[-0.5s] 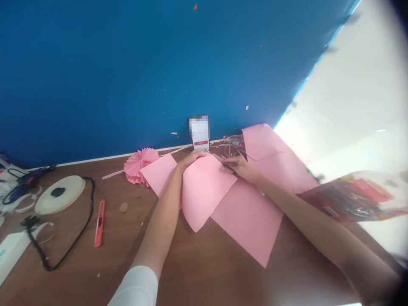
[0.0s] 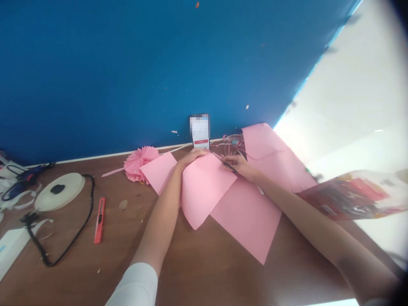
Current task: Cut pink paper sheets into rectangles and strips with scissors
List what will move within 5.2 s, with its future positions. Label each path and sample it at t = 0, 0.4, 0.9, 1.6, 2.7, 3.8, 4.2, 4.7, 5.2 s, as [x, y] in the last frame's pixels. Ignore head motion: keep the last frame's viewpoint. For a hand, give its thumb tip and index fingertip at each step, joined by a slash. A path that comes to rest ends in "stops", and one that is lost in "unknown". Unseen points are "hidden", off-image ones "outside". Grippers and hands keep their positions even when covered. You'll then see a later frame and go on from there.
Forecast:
left hand: [208, 153]/[210, 156] [209, 157]/[211, 155] [207, 154]/[208, 154] [206, 152]/[204, 155] stops

